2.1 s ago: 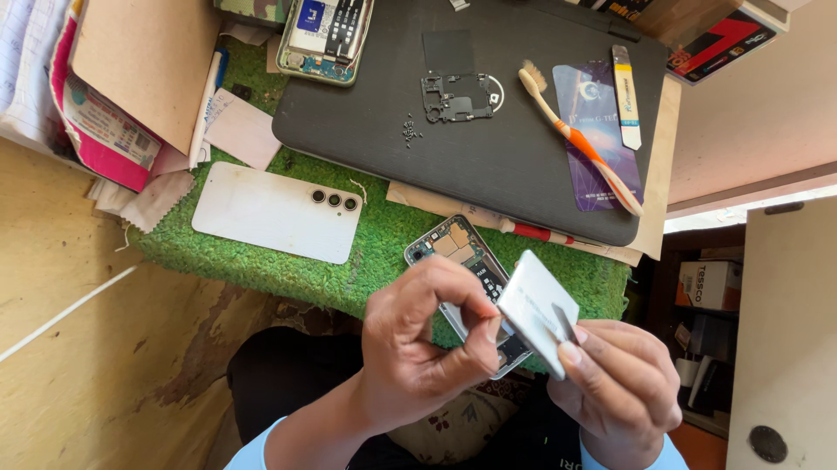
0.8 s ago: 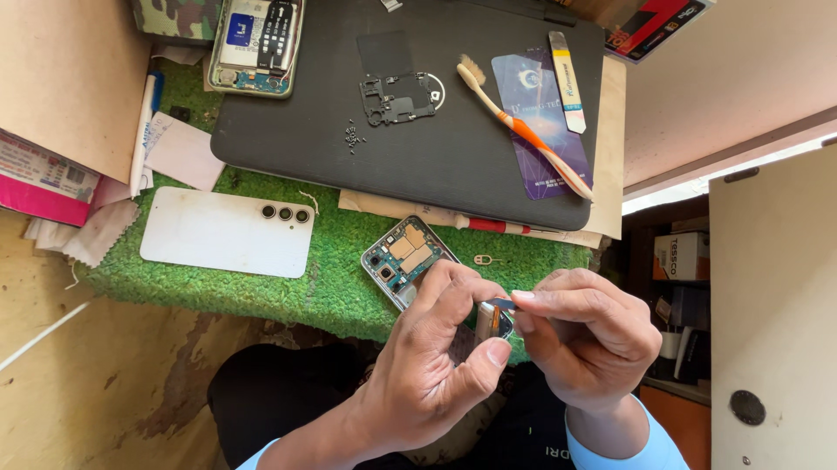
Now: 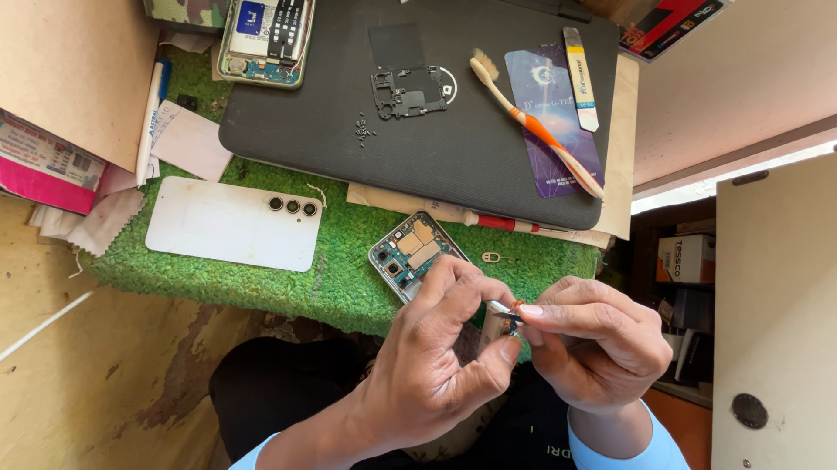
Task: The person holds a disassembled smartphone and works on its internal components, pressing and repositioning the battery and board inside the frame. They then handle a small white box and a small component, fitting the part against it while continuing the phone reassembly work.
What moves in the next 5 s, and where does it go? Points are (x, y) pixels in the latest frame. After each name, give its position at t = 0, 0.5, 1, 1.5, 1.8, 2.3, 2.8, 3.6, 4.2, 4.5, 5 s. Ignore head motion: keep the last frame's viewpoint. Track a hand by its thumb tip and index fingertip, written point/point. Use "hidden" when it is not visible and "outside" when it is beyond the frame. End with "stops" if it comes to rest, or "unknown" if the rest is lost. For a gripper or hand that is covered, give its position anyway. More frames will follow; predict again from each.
white phone battery: (487, 329) (485, 334) (484, 334) (477, 326) (478, 327) (481, 330) (480, 337) (464, 320) (459, 325) (456, 325) (449, 319)
thin metal blade: (510, 316) (508, 319) (508, 319) (534, 276) (523, 287) (510, 287) (523, 298) (531, 372) (516, 387) (514, 384) (497, 342)
left hand: (514, 349)/(508, 302) (517, 351)/(509, 303) (518, 352)/(509, 304) (511, 342)/(493, 288) (510, 341)/(491, 285) (508, 343)/(492, 292) (499, 356)/(501, 312) (485, 355)/(478, 313) (474, 377)/(467, 326) (470, 375)/(466, 327) (472, 355)/(457, 310)
right hand: (525, 319)/(536, 301) (521, 324)/(534, 302) (521, 322)/(535, 302) (554, 287)/(534, 282) (518, 313)/(524, 297) (519, 311)/(522, 307) (519, 333)/(523, 320) (502, 365)/(511, 368) (489, 369)/(500, 380) (490, 375)/(495, 380) (491, 360)/(492, 338)

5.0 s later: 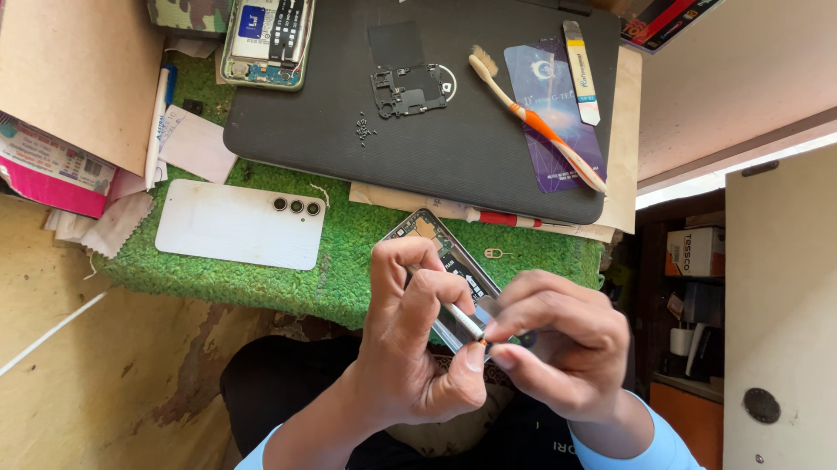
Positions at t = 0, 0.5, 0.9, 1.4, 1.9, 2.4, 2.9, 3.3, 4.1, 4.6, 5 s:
white phone battery: (454, 311) (458, 310) (458, 311) (453, 332) (452, 326) (464, 321) (478, 322) stops
thin metal blade: (503, 333) (488, 297) (496, 279) (531, 295) (516, 305) (525, 297) (527, 310) (521, 344) (500, 327) stops
left hand: (477, 346)/(462, 301) (482, 336)/(472, 296) (489, 321)/(477, 298) (495, 337)/(477, 315) (489, 330)/(473, 315) (498, 328)/(483, 311) (490, 348)/(485, 323) (476, 357)/(470, 328) (465, 367)/(464, 349) stops
right hand: (496, 351)/(497, 329) (491, 340)/(487, 327) (509, 315)/(499, 304) (510, 329)/(521, 305) (505, 329)/(507, 310) (508, 323)/(517, 304) (500, 345)/(522, 318) (489, 357)/(497, 322) (478, 361)/(500, 335) (482, 362)/(503, 333) (483, 372)/(504, 339)

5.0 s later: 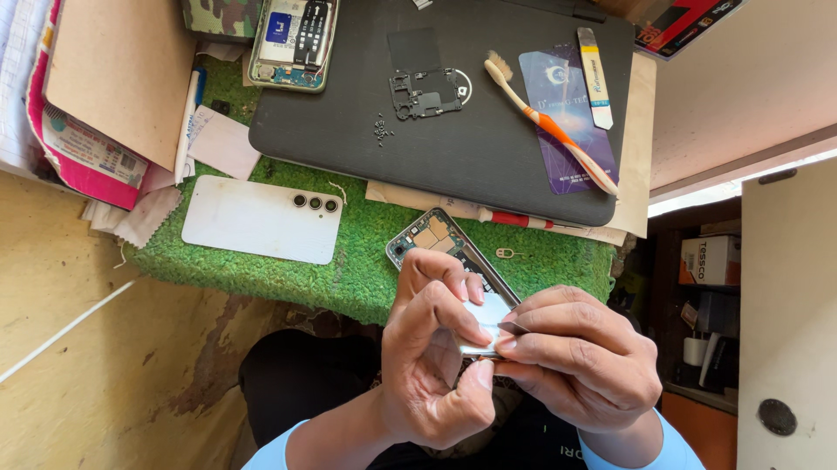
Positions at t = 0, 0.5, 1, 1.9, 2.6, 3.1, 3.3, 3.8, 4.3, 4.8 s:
white phone battery: (485, 320) (488, 321) (487, 320) (485, 320) (484, 315) (484, 313) (479, 307) (482, 308) (477, 305) (478, 282)
thin metal blade: (513, 326) (516, 326) (516, 328) (520, 305) (525, 309) (521, 306) (517, 300) (520, 299) (529, 287) (516, 314)
left hand: (479, 366)/(476, 348) (483, 364)/(477, 345) (483, 367)/(477, 348) (493, 340)/(488, 320) (505, 320)/(506, 293) (509, 317)/(506, 293) (504, 311)/(500, 291) (507, 313)/(500, 293) (497, 310)/(493, 295) (495, 325)/(487, 314)
right hand: (490, 370)/(512, 338) (497, 367)/(516, 333) (494, 369)/(514, 336) (505, 339)/(525, 313) (505, 334)/(535, 314) (500, 332)/(525, 309) (498, 327)/(521, 302) (500, 326)/(527, 302) (502, 328)/(523, 298) (527, 327)/(536, 307)

